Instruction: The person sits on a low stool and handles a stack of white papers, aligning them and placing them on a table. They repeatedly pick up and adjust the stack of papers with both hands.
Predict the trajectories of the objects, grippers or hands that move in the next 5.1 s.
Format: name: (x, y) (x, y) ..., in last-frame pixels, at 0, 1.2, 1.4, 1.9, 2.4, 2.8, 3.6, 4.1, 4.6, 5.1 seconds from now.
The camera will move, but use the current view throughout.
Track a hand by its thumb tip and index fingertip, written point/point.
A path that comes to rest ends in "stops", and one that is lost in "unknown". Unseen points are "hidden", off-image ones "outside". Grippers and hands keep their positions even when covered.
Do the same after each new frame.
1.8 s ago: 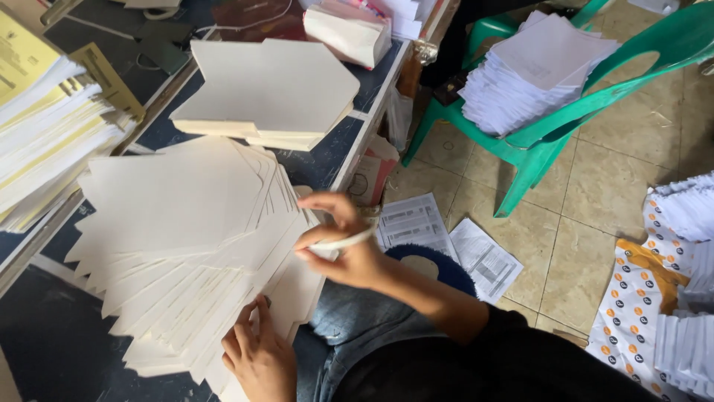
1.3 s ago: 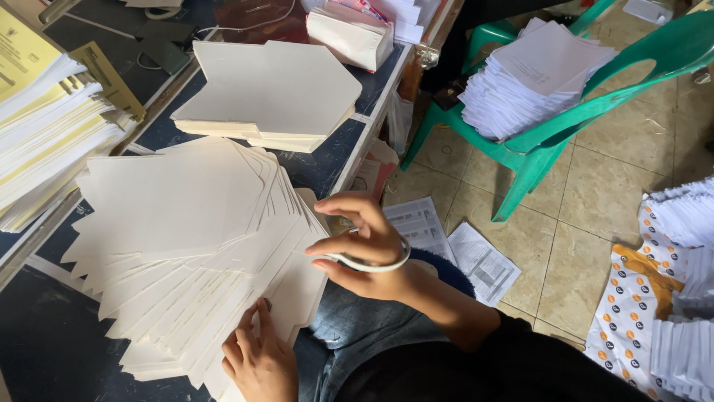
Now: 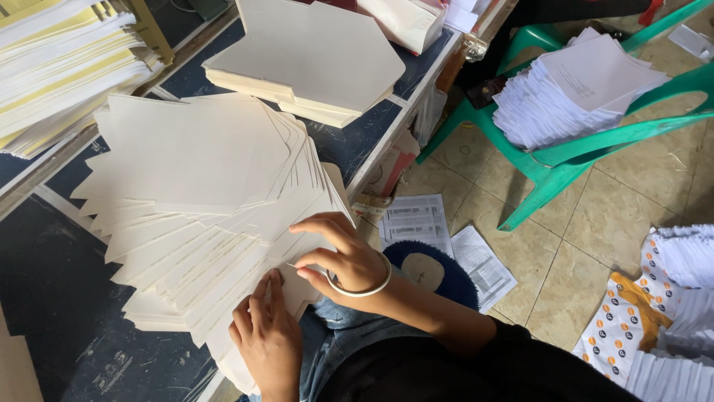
fanned stack of white papers: (212, 218) (212, 218) (212, 218) (212, 218) (221, 261) (229, 254) (244, 255) (244, 255) (233, 255) (225, 258)
thin white tape roll: (359, 279) (293, 348) (295, 348) (331, 270) (330, 270) (325, 281) (287, 355) (333, 273) (330, 280) (323, 284)
small dark cutter blade: hidden (191, 372) (192, 370) (201, 361) (245, 277) (271, 286) (203, 377) (214, 362) (249, 283) (269, 290)
left hand: (270, 302)/(273, 272) (232, 384)/(179, 367) (235, 380)/(182, 364) (243, 376)/(190, 356) (254, 308)/(239, 278) (266, 318)/(267, 288) (241, 388)/(197, 370) (249, 380)/(208, 358) (254, 312)/(241, 284) (265, 321)/(265, 292)
right hand: (298, 266)/(303, 264) (246, 377)/(244, 375) (246, 370)/(244, 367) (291, 289)/(298, 282) (277, 277)/(287, 273) (281, 280)/(281, 279) (248, 380)/(242, 382) (297, 293)/(302, 288) (280, 282)/(288, 281) (279, 285)/(281, 284)

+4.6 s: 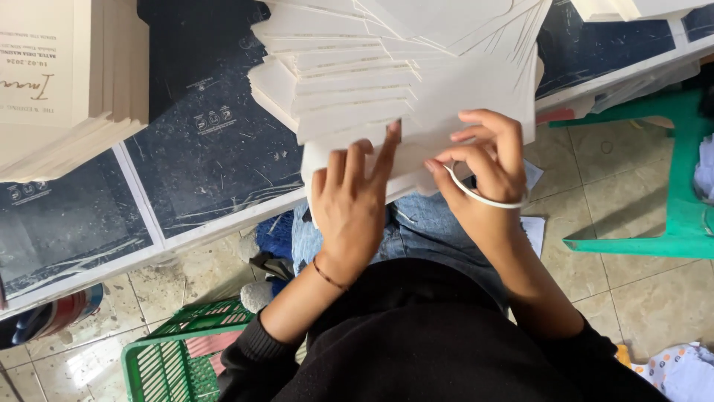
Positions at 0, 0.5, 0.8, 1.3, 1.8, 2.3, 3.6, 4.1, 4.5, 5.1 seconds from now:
thin white tape roll: (489, 190) (465, 186) (449, 210) (380, 222) (473, 188) (489, 188) (376, 228) (476, 193) (489, 203) (469, 183)
small dark cutter blade: (396, 131) (401, 151) (375, 150) (293, 172) (299, 179) (387, 135) (294, 177) (307, 173) (396, 150) (399, 157)
left hand: (375, 162)/(394, 127) (375, 177)/(399, 151) (346, 184)/(371, 149) (315, 215)/(288, 169) (321, 213)/(296, 170) (381, 176)/(385, 132) (317, 221)/(292, 175) (325, 217)/(306, 167) (389, 185)/(394, 144) (374, 176)/(398, 151)
right hand: (429, 153)/(442, 159) (416, 154)/(424, 155) (394, 183)/(399, 180) (326, 213)/(328, 211) (417, 175)/(430, 174) (425, 157)/(442, 163) (326, 221)/(328, 215) (419, 175)/(433, 176) (426, 166)/(443, 170) (419, 158)/(425, 157)

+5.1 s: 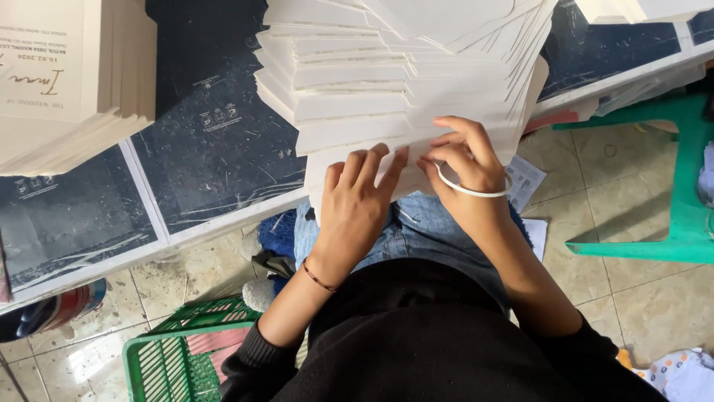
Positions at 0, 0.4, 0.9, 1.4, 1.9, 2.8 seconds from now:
fanned stack of white papers: (406, 87) (409, 34) (407, 70) (403, 86) stops
thin white tape roll: (473, 182) (507, 169) (459, 173) (477, 182) (390, 202) (459, 183)
small dark cutter blade: (404, 156) (409, 21) (394, 133) (309, 141) (305, 159) (295, 152)
left hand: (378, 175)/(403, 150) (356, 80)/(396, 36) (371, 157)/(395, 132) (303, 177)/(302, 139) (304, 192)/(296, 151) (308, 192)/(290, 149)
right hand: (424, 157)/(429, 157) (447, 112)/(453, 116) (412, 140)/(419, 144) (426, 146)/(429, 148) (340, 196)/(339, 191) (405, 166)/(417, 166)

